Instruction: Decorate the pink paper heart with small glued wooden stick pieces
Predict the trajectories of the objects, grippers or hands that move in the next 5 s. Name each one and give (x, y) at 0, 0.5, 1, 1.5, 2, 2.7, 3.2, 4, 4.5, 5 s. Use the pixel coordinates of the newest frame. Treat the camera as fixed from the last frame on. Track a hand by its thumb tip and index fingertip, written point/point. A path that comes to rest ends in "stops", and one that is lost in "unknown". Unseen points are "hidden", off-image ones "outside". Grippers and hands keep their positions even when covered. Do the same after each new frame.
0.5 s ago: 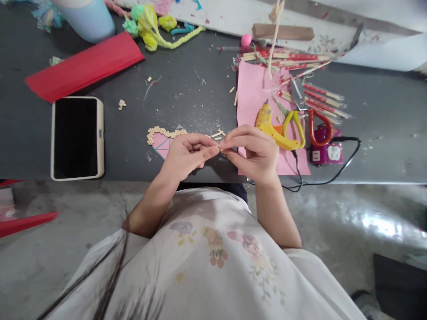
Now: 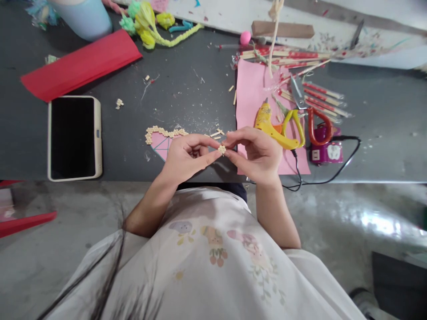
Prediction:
right hand: (224, 154)/(227, 136) (223, 152)/(225, 138) (222, 149)/(223, 144) (222, 149)/(223, 148) (223, 152)/(224, 148) (219, 147)/(226, 138) (222, 149)/(227, 136) (222, 149)/(219, 148) stops

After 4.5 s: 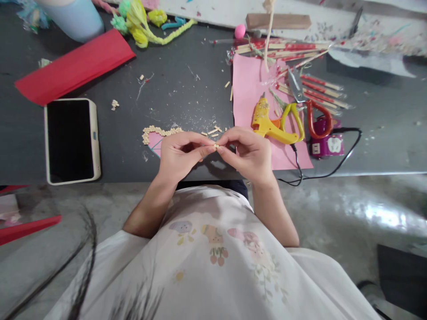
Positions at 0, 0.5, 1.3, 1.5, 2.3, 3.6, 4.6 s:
small cluster of glued wooden stick pieces: (216, 146) (216, 145) (212, 140) (212, 139) (211, 139) (200, 127) (206, 132)
yellow hot glue gun: (268, 124) (268, 124) (268, 124) (268, 124) (268, 124) (265, 125) (283, 118)
left hand: (220, 147)/(211, 146) (220, 147)/(211, 145) (216, 138)/(205, 141) (216, 138)/(205, 142) (213, 137)/(206, 140) (204, 126)/(195, 131) (213, 134)/(201, 136)
right hand: (217, 148)/(216, 148) (216, 147)/(216, 146) (214, 140)/(215, 142) (213, 139)/(214, 141) (212, 136)/(213, 142) (271, 130)/(268, 126) (278, 136)/(282, 119)

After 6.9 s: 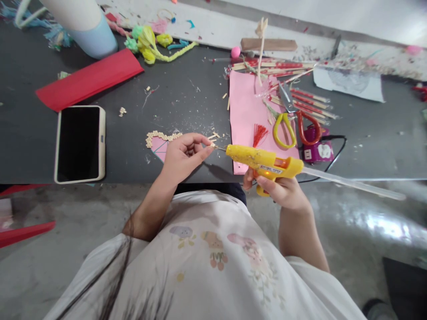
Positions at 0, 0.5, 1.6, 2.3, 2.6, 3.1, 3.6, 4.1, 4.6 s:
small cluster of glued wooden stick pieces: (213, 145) (213, 145) (213, 145) (200, 133) (195, 129) (192, 128) (192, 128) (193, 128) (204, 137)
yellow hot glue gun: (267, 164) (266, 165) (268, 163) (281, 140) (263, 126) (255, 124) stops
tiny cut wooden stick piece: hidden hidden hidden hidden hidden hidden hidden (203, 137) (219, 138)
left hand: (214, 149)/(210, 148) (215, 150)/(210, 147) (215, 148)/(210, 147) (202, 134)/(195, 135) (200, 130)/(191, 131) (194, 127)/(188, 131) (194, 127)/(189, 131) (195, 128)/(189, 132) (204, 137)/(201, 139)
right hand: (256, 177)/(250, 181) (255, 177)/(248, 181) (257, 176)/(251, 180) (267, 154)/(270, 141) (258, 140)/(262, 127) (222, 143)/(221, 147) (206, 138)/(206, 143) (210, 137)/(207, 140) (221, 142)/(216, 134)

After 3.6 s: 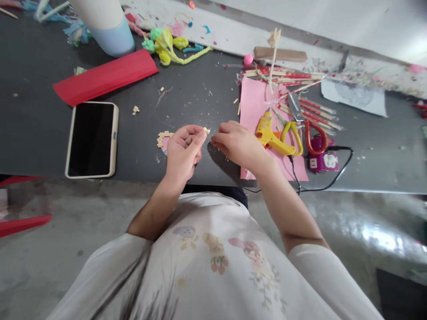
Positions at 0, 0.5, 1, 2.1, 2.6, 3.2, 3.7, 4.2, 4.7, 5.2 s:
small cluster of glued wooden stick pieces: (207, 131) (207, 131) (217, 140) (222, 146) (224, 146) (225, 148) stops
tiny cut wooden stick piece: hidden (214, 140) (233, 142) (225, 147) (226, 146) hidden hidden hidden hidden hidden
left hand: (210, 130)/(202, 133) (211, 131)/(203, 134) (218, 140)/(213, 142) (223, 147)/(219, 145) (224, 148)/(219, 147) (226, 150)/(220, 151) (226, 149)/(221, 151) (226, 149)/(222, 151) (226, 154)/(222, 153) (225, 151)/(222, 154)
right hand: (217, 141)/(215, 146) (221, 140)/(218, 143) (235, 146)/(230, 138) (230, 145)/(226, 149) (232, 146)/(227, 150) (231, 151)/(227, 151) (229, 152)/(228, 152) (231, 152)/(229, 149) (227, 154)/(227, 149) (224, 152)/(222, 149)

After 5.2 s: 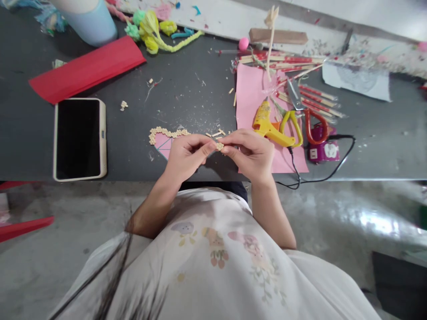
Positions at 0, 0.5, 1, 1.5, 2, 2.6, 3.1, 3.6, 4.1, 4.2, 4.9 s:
left hand: (220, 145)/(217, 149) (216, 140)/(215, 144) (222, 146)/(219, 141) (220, 148)/(222, 144) (220, 146)/(224, 141) (221, 147)/(224, 144) (221, 149)/(224, 144) (223, 150)/(226, 147) (220, 147)/(221, 143) (219, 146)/(223, 143) (222, 149)/(222, 147)

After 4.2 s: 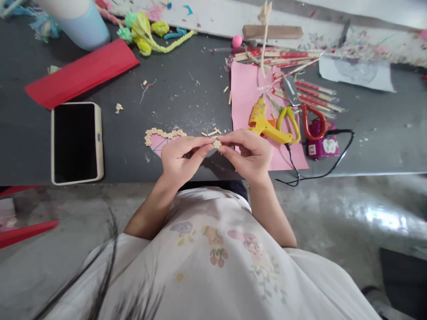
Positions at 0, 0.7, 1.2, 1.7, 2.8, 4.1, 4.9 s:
small cluster of glued wooden stick pieces: (218, 144) (217, 146) (218, 145) (218, 145) (219, 146) (239, 160) (231, 166)
left hand: (213, 146)/(216, 142) (215, 148)/(216, 146) (216, 149)/(219, 145) (215, 147)/(216, 144) (218, 151)/(219, 147) (224, 166)/(219, 167) (227, 163)/(219, 163)
right hand: (217, 147)/(216, 142) (218, 147)/(217, 144) (219, 148)/(218, 143) (218, 149)/(219, 144) (219, 150)/(220, 146) (238, 164)/(236, 155) (232, 170)/(231, 164)

